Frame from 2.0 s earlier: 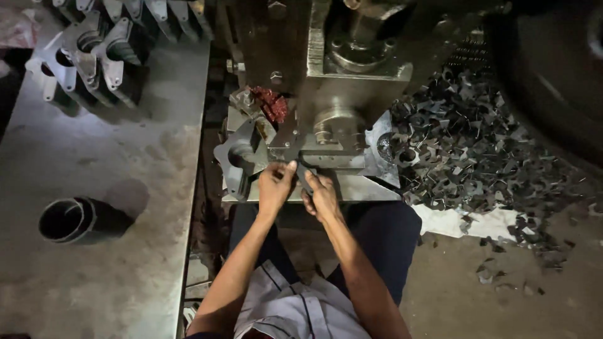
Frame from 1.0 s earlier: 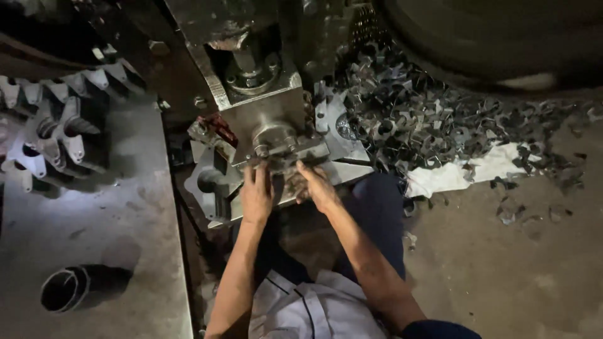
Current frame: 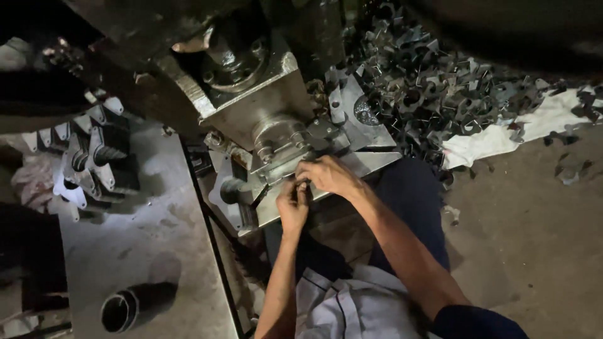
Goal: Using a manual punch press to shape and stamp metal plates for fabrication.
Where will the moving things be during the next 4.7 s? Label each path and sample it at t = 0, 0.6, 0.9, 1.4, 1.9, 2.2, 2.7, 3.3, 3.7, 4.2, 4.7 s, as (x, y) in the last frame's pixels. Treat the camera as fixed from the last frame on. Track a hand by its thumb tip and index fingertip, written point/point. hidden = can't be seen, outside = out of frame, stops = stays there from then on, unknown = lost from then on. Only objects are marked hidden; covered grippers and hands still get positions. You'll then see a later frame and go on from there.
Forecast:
gray notched metal plate: (300, 171) (311, 161) (330, 141) hidden hidden hidden hidden hidden hidden hidden hidden
gray notched metal plate: (218, 190) (218, 190) (232, 183) (226, 188) (230, 191) (291, 192) (282, 175) (283, 176) (303, 170) stops
left hand: (303, 185)/(303, 179) (288, 194)/(287, 188) (233, 190)/(218, 194) (215, 198)/(215, 205) (225, 199)/(218, 200) (283, 189)/(276, 192) (286, 187)/(284, 190) (287, 189)/(286, 190) (296, 182)/(286, 170) (293, 178)/(295, 177) (301, 177)/(302, 174)
right hand: (306, 173)/(299, 172) (307, 172)/(313, 144) (329, 153)/(325, 145) (388, 138)/(379, 144) (336, 194)/(333, 196) (315, 203)/(306, 218) (302, 180)/(304, 193) (301, 178)/(301, 188) (327, 160)/(315, 173) (312, 184)/(309, 186) (319, 168)/(304, 165)

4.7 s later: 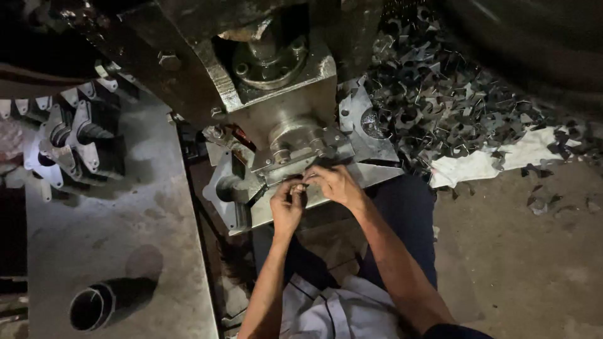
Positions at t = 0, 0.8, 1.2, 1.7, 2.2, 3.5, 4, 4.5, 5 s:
gray notched metal plate: (301, 176) (321, 156) hidden hidden hidden hidden hidden hidden hidden
gray notched metal plate: (213, 190) (214, 191) (216, 194) (287, 189) (279, 187) (296, 175) (288, 182) (309, 167) (316, 191)
gray notched metal plate: hidden hidden hidden (207, 205) (207, 205) (207, 205) (207, 205) (207, 205) (211, 187)
left hand: (300, 185)/(301, 182) (215, 200)/(202, 211) (215, 201)/(201, 205) (282, 189)/(284, 202) (280, 202)/(278, 204) (287, 188)/(287, 181) (287, 194)/(288, 190) (256, 196)/(247, 189) (198, 201)/(202, 205)
right hand: (321, 178)/(306, 173) (314, 169)/(318, 161) (395, 145)/(382, 147) (301, 200)/(299, 212) (296, 194)/(294, 207) (307, 195)/(302, 195) (303, 184)/(293, 181) (303, 177)/(312, 153) (333, 179)/(333, 174)

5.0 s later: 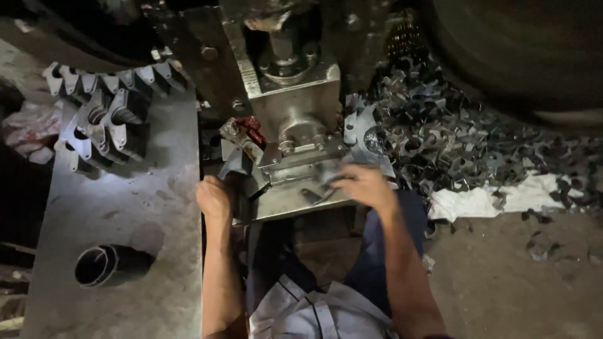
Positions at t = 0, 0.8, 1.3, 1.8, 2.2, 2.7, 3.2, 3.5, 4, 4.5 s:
gray notched metal plate: (229, 169) (292, 185) (286, 178) (301, 179) (301, 183) (303, 174) (306, 176) (324, 165) (327, 192) hidden
gray notched metal plate: hidden (227, 184) (227, 184) (227, 184) (227, 184) (227, 184) (227, 184) (227, 184) (230, 168) (283, 190)
left hand: (215, 180)/(218, 185) (289, 183)/(288, 194) (289, 195)/(286, 197) (296, 196)/(286, 182) (296, 182)/(294, 182) (304, 185)/(305, 180) (307, 189)/(307, 184) (281, 186)/(275, 174) (214, 178)/(215, 186) (277, 181)/(266, 185)
right hand: (345, 176)/(345, 172) (304, 203)/(303, 213) (305, 190)/(306, 200) (337, 172)/(316, 190) (338, 180)/(322, 176) (317, 178)/(308, 176) (316, 180)/(309, 176) (319, 172)/(335, 151) (350, 176)/(353, 172) (316, 201)/(306, 211)

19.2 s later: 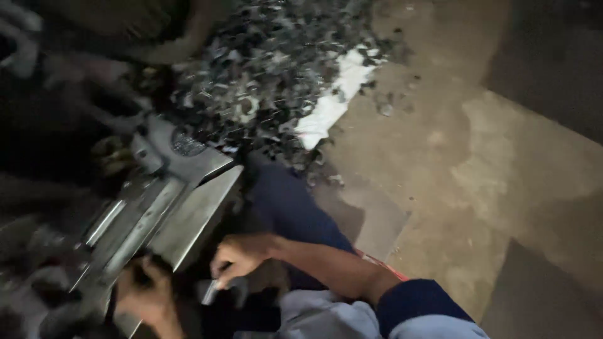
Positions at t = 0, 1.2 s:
left hand: (143, 263)/(139, 261) (149, 249)/(145, 247)
right hand: (220, 288)/(221, 285) (203, 205)/(204, 204)

